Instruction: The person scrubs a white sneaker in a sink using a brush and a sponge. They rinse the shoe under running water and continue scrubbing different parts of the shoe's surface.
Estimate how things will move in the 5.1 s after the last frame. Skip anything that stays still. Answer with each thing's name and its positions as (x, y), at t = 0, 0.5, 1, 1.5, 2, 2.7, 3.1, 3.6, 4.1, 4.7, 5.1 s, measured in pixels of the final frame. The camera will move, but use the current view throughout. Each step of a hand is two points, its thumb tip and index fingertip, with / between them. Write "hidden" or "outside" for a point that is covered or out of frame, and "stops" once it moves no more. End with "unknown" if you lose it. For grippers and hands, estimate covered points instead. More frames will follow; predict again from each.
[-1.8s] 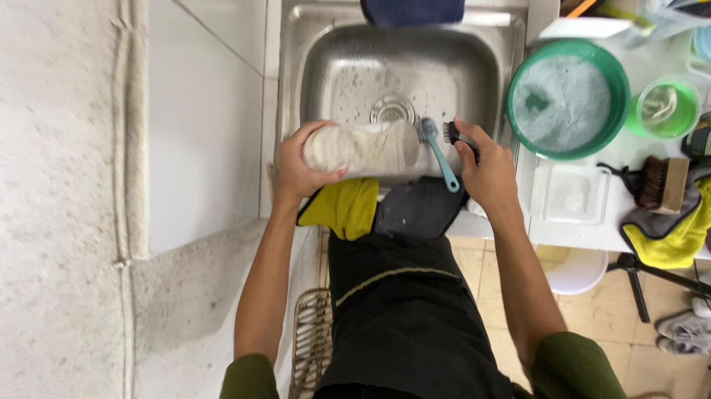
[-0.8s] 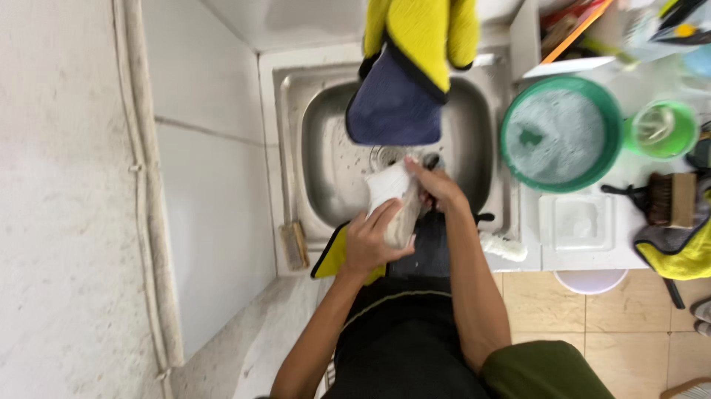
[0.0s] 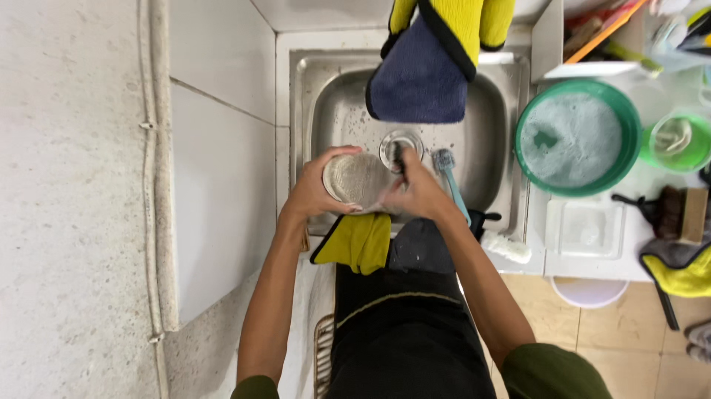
black scrub brush: (400, 162) (389, 158) (390, 167) (381, 212) (399, 167) (389, 170) (368, 172) (383, 219) (367, 176) (381, 174) (374, 185)
left hand: (363, 214)/(357, 152) (359, 216)/(345, 155) (362, 220)/(342, 159) (362, 219)/(340, 157) (377, 221)/(357, 159) (375, 224)/(352, 166) (376, 224)/(352, 167) (370, 229)/(347, 170) (375, 225)/(352, 163) stops
right hand: (375, 206)/(390, 158) (389, 165)/(382, 143) (383, 168)/(378, 158) (375, 210)/(362, 197) (391, 166)/(383, 155) (382, 168)/(372, 150) (376, 178)/(361, 155) (378, 221)/(375, 213) (370, 188)/(373, 184) (377, 172)/(368, 160) (378, 189)/(369, 171)

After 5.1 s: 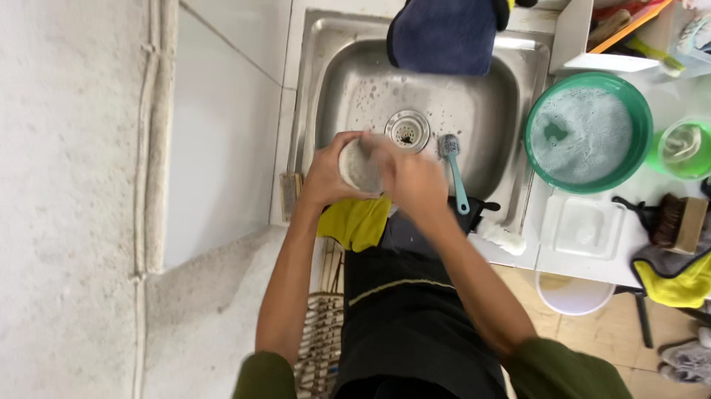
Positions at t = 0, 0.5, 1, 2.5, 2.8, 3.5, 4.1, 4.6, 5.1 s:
white sneaker: (362, 165) (377, 168) (379, 171) (386, 173) (385, 169) (391, 172) (380, 170) (384, 159) (362, 160)
black scrub brush: (380, 154) (388, 189) (418, 152) (434, 140) (414, 174) (435, 141) (427, 153) (439, 146) (406, 148)
left hand: (377, 198)/(362, 134) (380, 204)/(368, 141) (385, 206)/(371, 143) (398, 208)/(390, 142) (386, 203)/(386, 145) (399, 205)/(408, 138) (394, 205)/(397, 135) (386, 204)/(379, 133) (385, 190)/(372, 127)
right hand: (384, 158)/(376, 140) (386, 192)/(380, 181) (416, 154)/(407, 140) (404, 147)/(416, 163) (441, 131)/(445, 158) (423, 136)/(430, 166) (401, 135)/(408, 160) (416, 137)/(424, 156) (378, 144)/(384, 158)

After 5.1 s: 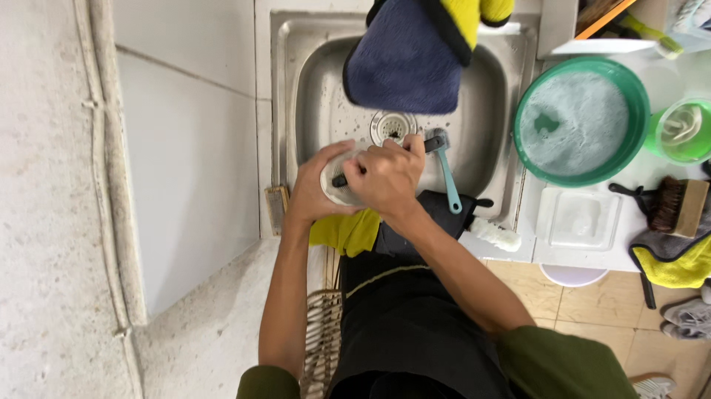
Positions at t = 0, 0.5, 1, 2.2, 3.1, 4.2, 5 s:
white sneaker: (342, 180) (357, 171) (338, 171) (349, 184) (357, 190) (355, 191) (348, 177)
black scrub brush: (388, 162) (405, 179) (373, 163) (404, 183) (415, 159) (413, 161) (408, 169)
left hand: (369, 208)/(350, 143) (365, 204)/(349, 139) (364, 203)/(345, 139) (364, 216)/(328, 161) (374, 220)/(339, 167) (373, 223)/(336, 167) (362, 218)/(321, 165)
right hand: (357, 160)/(365, 174) (378, 168)/(377, 186) (354, 152)/(356, 171) (386, 170)/(385, 187) (391, 156)/(393, 171) (395, 144)/(397, 160) (391, 161)/(400, 181)

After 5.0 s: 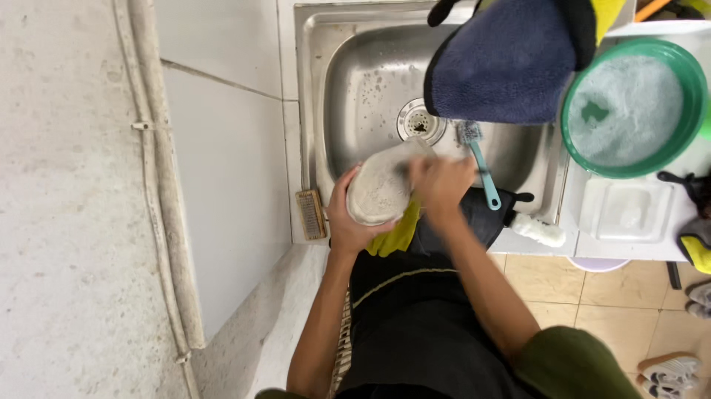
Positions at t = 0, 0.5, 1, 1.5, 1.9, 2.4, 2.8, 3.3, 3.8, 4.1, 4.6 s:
white sneaker: (386, 184) (381, 187) (388, 180) (383, 173) (426, 182) (403, 171) (372, 161) (375, 169) (383, 172) (377, 171) (374, 173)
black scrub brush: (441, 171) (436, 152) hidden hidden hidden (412, 124) (421, 141) (405, 191) (398, 197) (394, 201) (425, 186)
left hand: (401, 225)/(356, 172) (400, 226)/(353, 173) (408, 219)/(363, 164) (400, 207)/(350, 161) (435, 229)/(399, 172) (392, 191)/(348, 133) (372, 191)/(350, 131) (377, 199)/(350, 154) (371, 200)/(354, 156) (382, 204)/(354, 157) (378, 205)/(352, 161)
right hand: (423, 163)/(433, 183) (428, 133)/(434, 151) (427, 157)/(440, 161) (420, 159)/(448, 149) (393, 159)/(427, 149) (398, 187)/(418, 140) (414, 156)/(421, 131) (397, 189)/(382, 185) (383, 212)/(361, 210) (396, 206)/(378, 206) (413, 188)/(408, 178)

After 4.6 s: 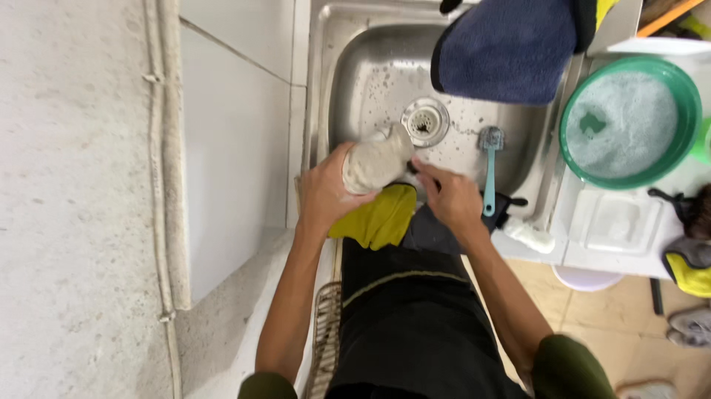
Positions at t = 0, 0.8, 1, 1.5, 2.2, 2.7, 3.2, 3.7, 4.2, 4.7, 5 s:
white sneaker: (377, 160) (380, 170) (384, 168) (381, 174) (378, 173) (385, 180) (385, 179) (382, 182) (381, 172) (372, 174) (376, 175)
black scrub brush: (425, 177) (411, 189) (397, 200) (420, 179) (385, 184) (393, 197) (428, 166) (411, 169) (378, 194) (377, 181) (391, 180)
left hand: (377, 192)/(356, 145) (385, 201)/(364, 152) (388, 200)/(366, 155) (386, 208)/(366, 163) (389, 207)/(368, 162) (393, 211)/(376, 168) (394, 212)/(375, 169) (389, 212)/(369, 170) (386, 209)/(365, 165) stops
right hand: (414, 178)/(409, 168) (405, 191)/(393, 184) (397, 201)/(378, 195) (409, 180)/(405, 166) (400, 180)/(376, 172) (403, 193)/(385, 182) (413, 175)/(410, 164) (396, 171)/(394, 164) (387, 191)/(374, 180) (383, 180)/(369, 171) (386, 178)/(381, 166)

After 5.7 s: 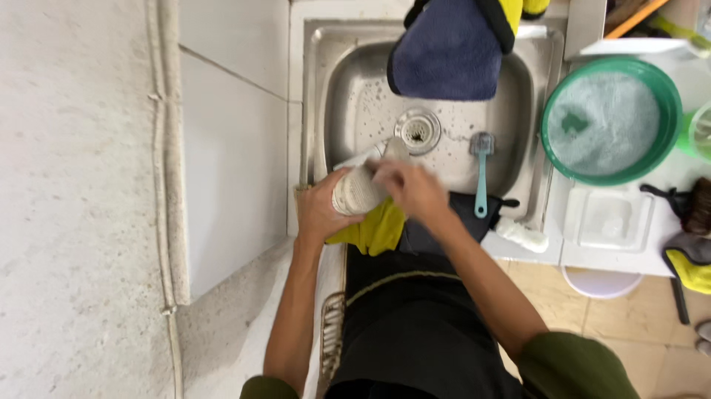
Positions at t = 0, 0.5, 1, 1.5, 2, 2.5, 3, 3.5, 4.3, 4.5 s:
white sneaker: (368, 182) (372, 172) (398, 159) (376, 135) (370, 139) (366, 133) (373, 132) (377, 139) (376, 142) (362, 145)
black scrub brush: (384, 173) (426, 166) (440, 177) stops
left hand: (370, 215)/(350, 171) (371, 198)/(351, 151) (386, 191)/(395, 133) (378, 162)/(380, 106) (381, 157)/(383, 102) (376, 153)/(376, 97) (369, 154)/(373, 99) (373, 162)/(382, 109) (377, 173)/(379, 120) (359, 174)/(358, 119)
right hand: (378, 179)/(377, 175) (425, 171)/(422, 155) outside (394, 89)/(393, 108) (411, 102)/(391, 103) (410, 105)/(388, 111) (405, 109)/(392, 120) (409, 107)/(394, 116) (405, 122)/(395, 134) (399, 123)/(389, 133)

